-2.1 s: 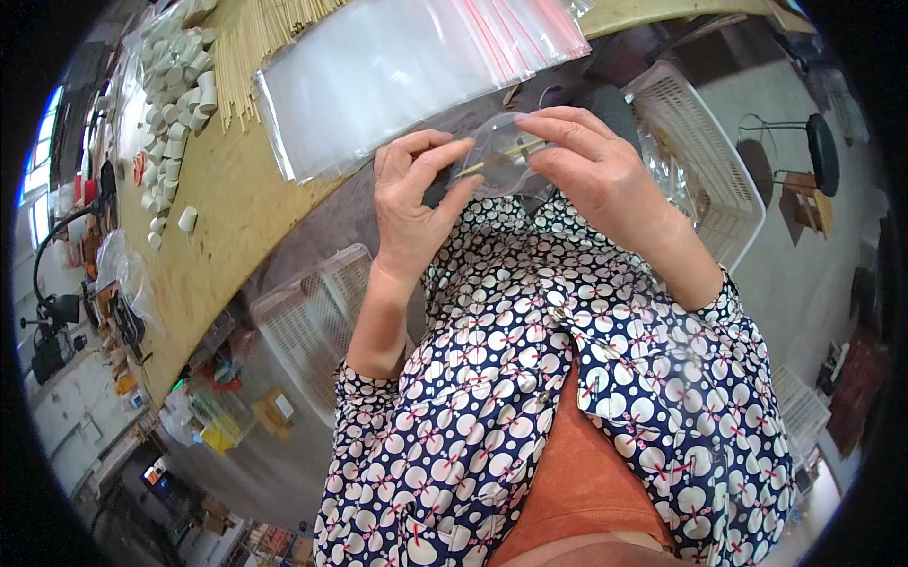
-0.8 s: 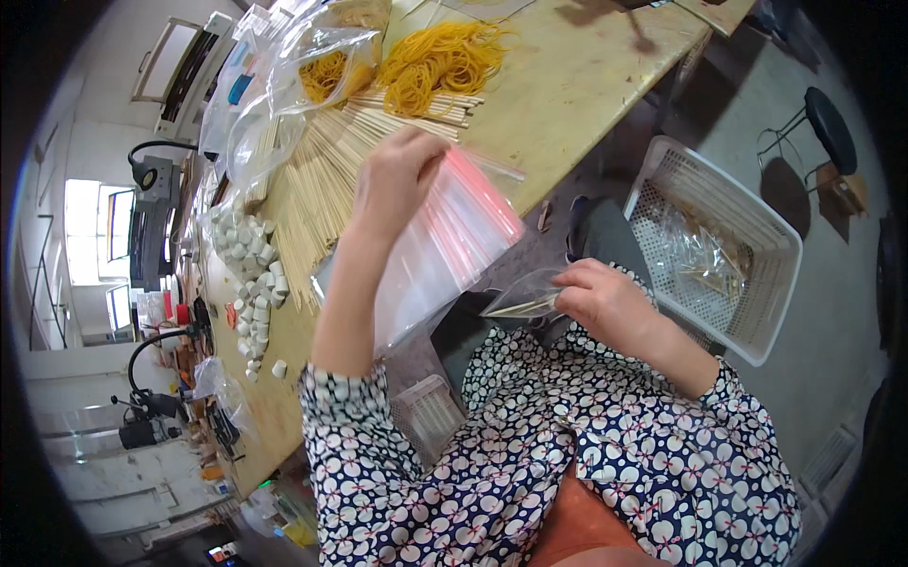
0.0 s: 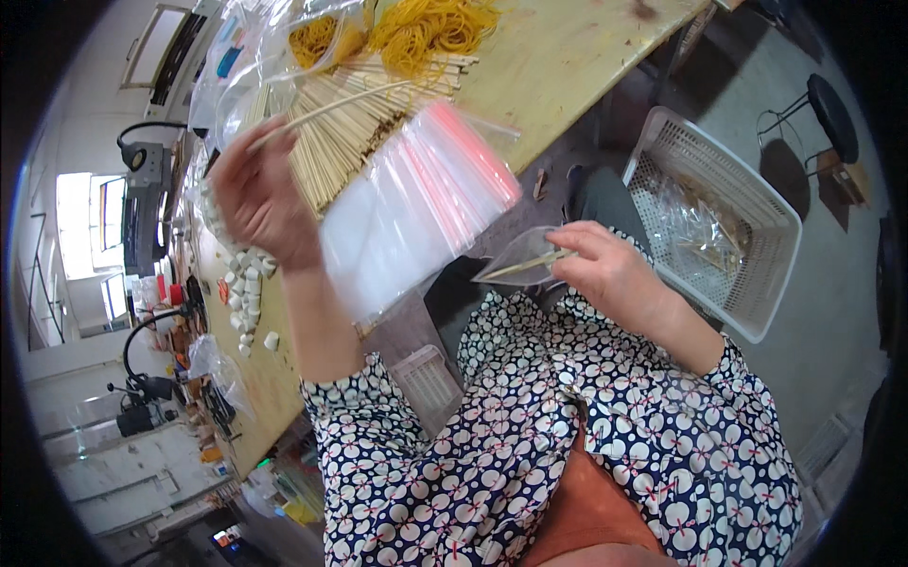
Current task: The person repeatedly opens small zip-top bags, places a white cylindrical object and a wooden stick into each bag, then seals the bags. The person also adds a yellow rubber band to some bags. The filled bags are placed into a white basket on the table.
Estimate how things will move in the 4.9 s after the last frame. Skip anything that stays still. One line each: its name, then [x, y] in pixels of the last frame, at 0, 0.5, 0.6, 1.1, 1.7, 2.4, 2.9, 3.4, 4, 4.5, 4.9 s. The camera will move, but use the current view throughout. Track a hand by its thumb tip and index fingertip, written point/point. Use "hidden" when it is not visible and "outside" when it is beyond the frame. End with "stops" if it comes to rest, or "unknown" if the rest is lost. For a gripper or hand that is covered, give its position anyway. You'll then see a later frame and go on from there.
clear zip-top bag: [525, 259] [519, 263] [523, 274] [526, 265] [543, 260] [540, 280] [535, 281] stops
thick wooden stick: [326, 109] [462, 309] [486, 294] [500, 280] [531, 276] [531, 284] [526, 286] stops
yellow rubber bands: hidden hidden hidden hidden hidden hidden [428, 78] [398, 97] [439, 98] [442, 90] [451, 87]
left hand: [276, 140]/[262, 131] [422, 330]/[399, 331] [467, 310]/[452, 308] [475, 291]/[464, 294] [504, 292]/[502, 282] [436, 79]/[423, 80] [419, 65]/[417, 64] [374, 99]/[374, 91] [431, 96]/[426, 87] [433, 86]/[425, 88] [437, 89]/[425, 88]
right hand: [572, 277]/[570, 268] [559, 283]/[555, 277] [555, 289]/[548, 283] [567, 284]/[562, 275] [585, 270]/[585, 260] [579, 286]/[582, 278] [577, 286]/[580, 276] [573, 287]/[574, 277] stops

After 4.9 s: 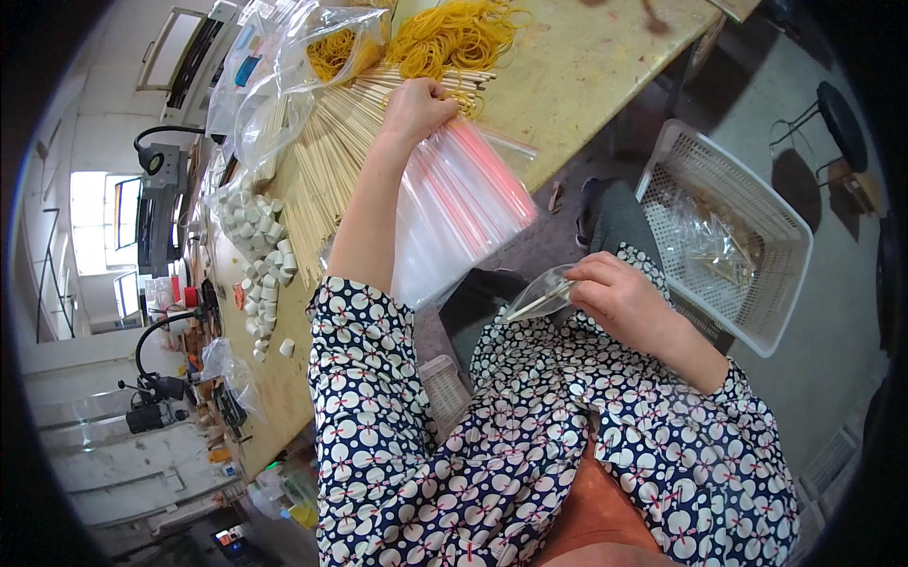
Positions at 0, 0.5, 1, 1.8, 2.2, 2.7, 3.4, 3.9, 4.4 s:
clear zip-top bag: [542, 295] [541, 276] [526, 270] [542, 298] [542, 303] [556, 294] [597, 259] [677, 239] hidden
clear zip-top bag: hidden hidden hidden hidden hidden hidden hidden [422, 244] [403, 217]
yellow rubber bands: [465, 102] [452, 160] [495, 280] hidden hidden hidden hidden hidden hidden
left hand: [451, 104]/[440, 103] [433, 162]/[429, 159] [488, 284]/[480, 262] [484, 324]/[493, 318] [469, 326]/[485, 319] [547, 293]/[541, 294] [540, 294]/[536, 299] [460, 212]/[436, 216] [383, 212]/[385, 208]
right hand: [578, 305]/[581, 297] [572, 297]/[577, 290] [543, 303]/[542, 295] [573, 289]/[565, 281] [567, 281]/[563, 272] [560, 290]/[556, 280] [654, 209]/[648, 208] [737, 203]/[734, 192] [577, 236]/[569, 231]

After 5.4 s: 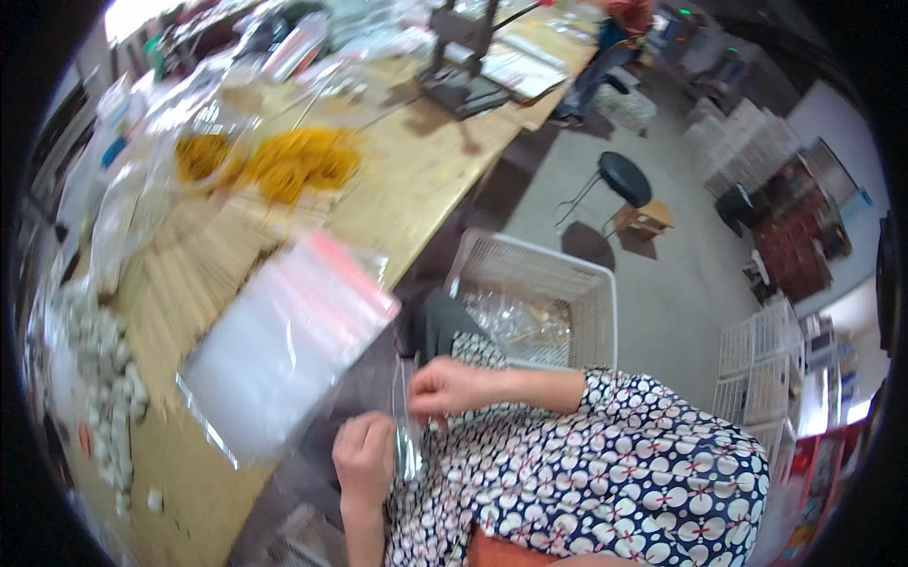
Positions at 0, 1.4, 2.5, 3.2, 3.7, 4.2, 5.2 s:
clear zip-top bag: [407, 425] [411, 379] [365, 430] [339, 416] [382, 410] [379, 405] [381, 398]
white cylindrical pieces: hidden hidden [124, 463] [351, 436] [398, 408] [396, 401] [399, 393]
left hand: [389, 426]/[388, 422] [411, 414]/[406, 408] [135, 454]/[119, 451] [353, 449]/[332, 423] [148, 348]/[140, 352] [114, 356]/[112, 354] [191, 256]/[183, 275]
right hand: [407, 409]/[415, 416] [424, 365]/[436, 383] [407, 404]/[394, 405] [384, 431]/[379, 428] [425, 415]/[423, 409] [423, 407]/[422, 401] [430, 402]/[425, 394]

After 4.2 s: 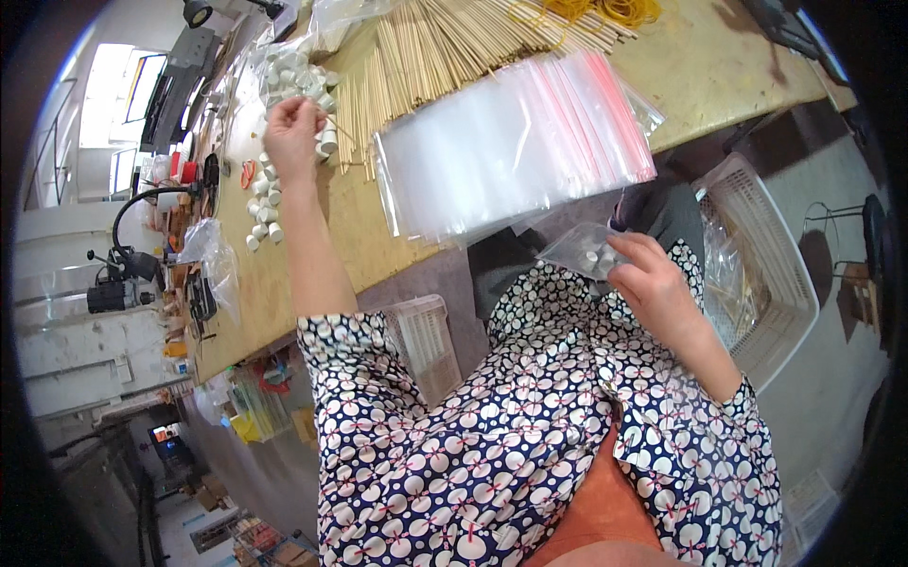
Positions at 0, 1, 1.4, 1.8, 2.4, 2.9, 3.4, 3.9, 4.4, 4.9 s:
clear zip-top bag: [582, 251] [589, 245] [599, 239] [597, 240] [593, 253] [574, 255] [579, 252] [606, 255] [641, 230] [645, 228]
white cylindrical pieces: [599, 258] [609, 252] [617, 247] [618, 247] hidden hidden hidden [606, 253] hidden hidden
thin bamboo skewers: hidden hidden [409, 53] [405, 45] [504, 226] [540, 251] [568, 264] [595, 265] [634, 238] [635, 231]
left hand: [314, 99]/[312, 97] [441, 29]/[425, 45] [421, 24]/[420, 34] [394, 37]/[396, 38] [561, 234]/[556, 224] [524, 255]/[523, 245] [547, 272]/[544, 235] [554, 283]/[558, 279] [585, 101]/[604, 94] [544, 29]/[552, 24]
right hand: [618, 282]/[622, 276] [629, 283]/[631, 272] [637, 279]/[638, 269] [638, 275]/[641, 266] [623, 270]/[622, 260] [616, 288]/[619, 276] [622, 279]/[621, 269] [640, 273]/[643, 265] [674, 267]/[679, 261] [678, 267]/[683, 260]

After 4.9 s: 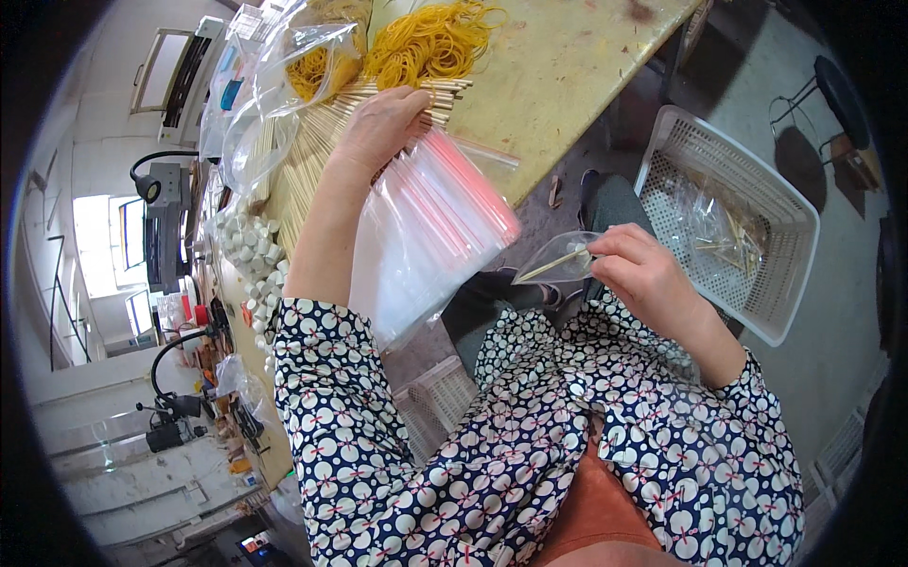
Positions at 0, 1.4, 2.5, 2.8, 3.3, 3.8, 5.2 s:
clear zip-top bag: [559, 258] [527, 285] [561, 281] [568, 281] [566, 279] [564, 278] [515, 289]
thin bamboo skewers: [550, 265] [528, 293] [556, 289] [560, 288] [558, 288] [559, 287] hidden
thick wooden stick: [433, 99] [524, 289] [553, 287] [555, 287] [555, 286] [554, 285] hidden
yellow rubber bands: hidden hidden [395, 130] [400, 113] [397, 107] [374, 116] [508, 282]
left hand: [414, 115]/[419, 105] [500, 310]/[495, 299] [397, 132]/[398, 113] [397, 119]/[399, 105] [395, 103]/[398, 92] [366, 118]/[358, 108] [491, 284]/[490, 256]
right hand: [606, 277]/[606, 270] [575, 290]/[571, 282] [602, 285]/[603, 277] [606, 285]/[608, 276] [605, 283]/[605, 273] [601, 281]/[602, 269] [549, 310]/[547, 301]

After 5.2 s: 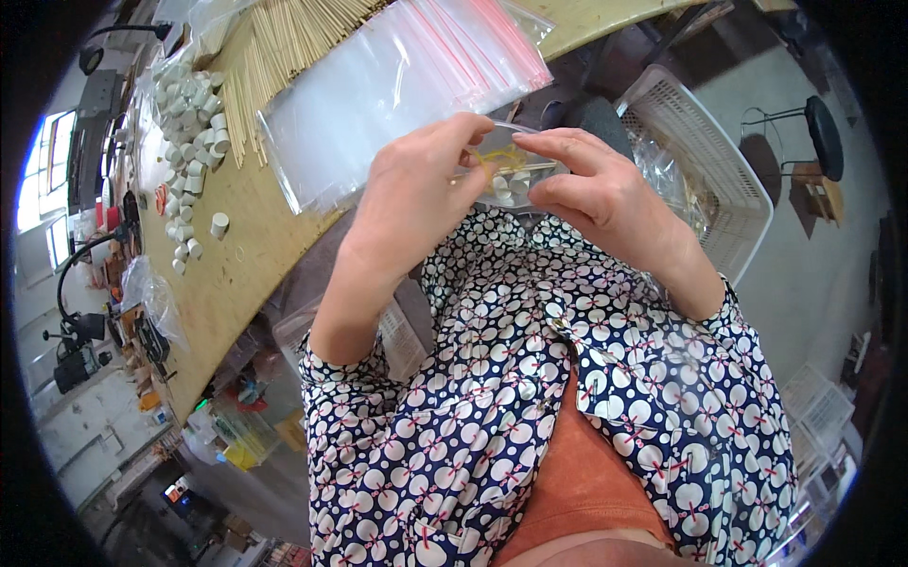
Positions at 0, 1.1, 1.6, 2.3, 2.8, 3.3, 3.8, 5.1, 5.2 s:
clear zip-top bag: [508, 167] [504, 193] [537, 187] [560, 174] [551, 169] [538, 189] [541, 206] [567, 197] [566, 197]
left hand: [476, 157]/[484, 123] [436, 200]/[446, 192] [508, 191]/[506, 187] [480, 187]/[480, 186] [507, 162]/[508, 159] [509, 180]/[512, 174] [496, 193]/[493, 194] [528, 164]/[538, 154] [530, 163]/[538, 154]
right hand: [544, 201]/[546, 189] [569, 153]/[560, 150] [553, 168]/[553, 159] [628, 130]/[623, 128] [584, 166]/[579, 132] [562, 174]/[565, 170] [563, 189]/[563, 183] [573, 171]/[572, 174] [571, 172]/[570, 175]

